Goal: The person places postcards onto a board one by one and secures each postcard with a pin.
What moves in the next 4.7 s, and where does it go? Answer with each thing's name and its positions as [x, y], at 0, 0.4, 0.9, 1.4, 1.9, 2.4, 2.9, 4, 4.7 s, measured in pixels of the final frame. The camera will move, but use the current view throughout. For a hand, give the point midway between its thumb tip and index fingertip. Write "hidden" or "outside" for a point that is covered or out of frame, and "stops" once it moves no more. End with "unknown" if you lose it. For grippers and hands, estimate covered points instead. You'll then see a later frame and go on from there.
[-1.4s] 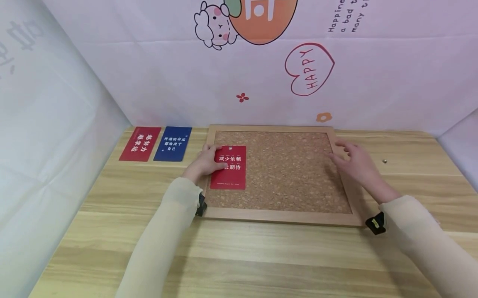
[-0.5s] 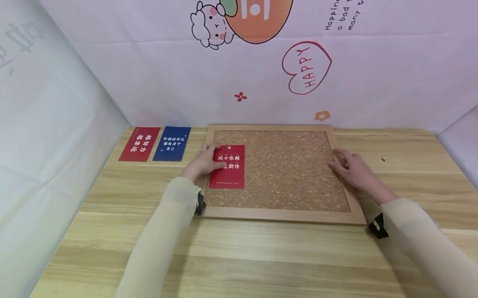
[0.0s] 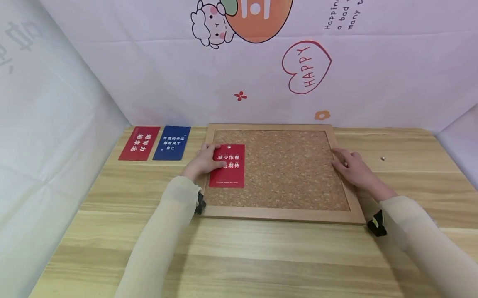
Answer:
left hand: [227, 154] [227, 154] [225, 153] [209, 145] [177, 147] [173, 151] stops

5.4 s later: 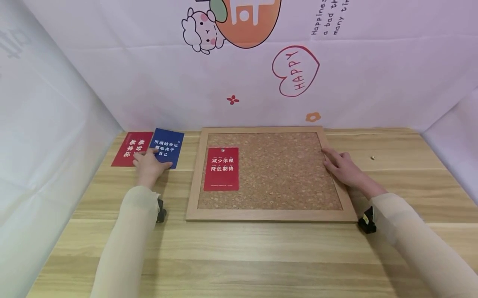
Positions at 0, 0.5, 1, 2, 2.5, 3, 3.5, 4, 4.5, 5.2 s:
blue postcard with white text: [165, 148] [169, 146] [171, 143] [178, 136] [191, 138] [207, 141] [219, 145] [236, 148] [250, 154] [258, 162]
left hand: [167, 156] [163, 149] [165, 144] [174, 139] [186, 142] [203, 146] [214, 148] [230, 152] [244, 158] [254, 166]

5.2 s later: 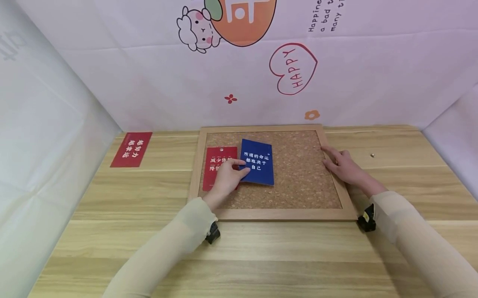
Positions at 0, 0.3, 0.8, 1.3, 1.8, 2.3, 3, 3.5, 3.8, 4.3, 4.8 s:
left hand: [252, 166] [256, 170] [259, 174] [258, 173] stops

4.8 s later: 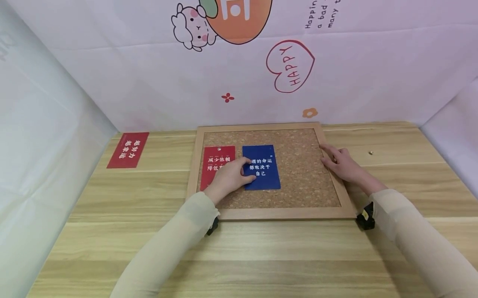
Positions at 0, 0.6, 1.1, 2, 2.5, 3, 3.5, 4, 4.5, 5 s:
right hand: [325, 150] [325, 150] [325, 151] [326, 150] [335, 148] [372, 143] [376, 150] [375, 152] [374, 156] [373, 155]

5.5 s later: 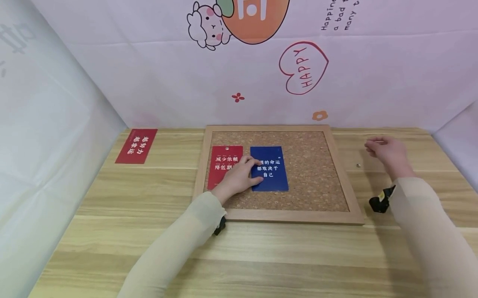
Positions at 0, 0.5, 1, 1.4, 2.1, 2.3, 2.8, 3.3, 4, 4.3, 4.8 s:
small metal pin: [366, 145] [343, 132] [319, 125] [294, 132] [269, 145] [267, 146] [265, 149] stops
right hand: [372, 140] [347, 127] [323, 124] [299, 131] [274, 141] [272, 143] stops

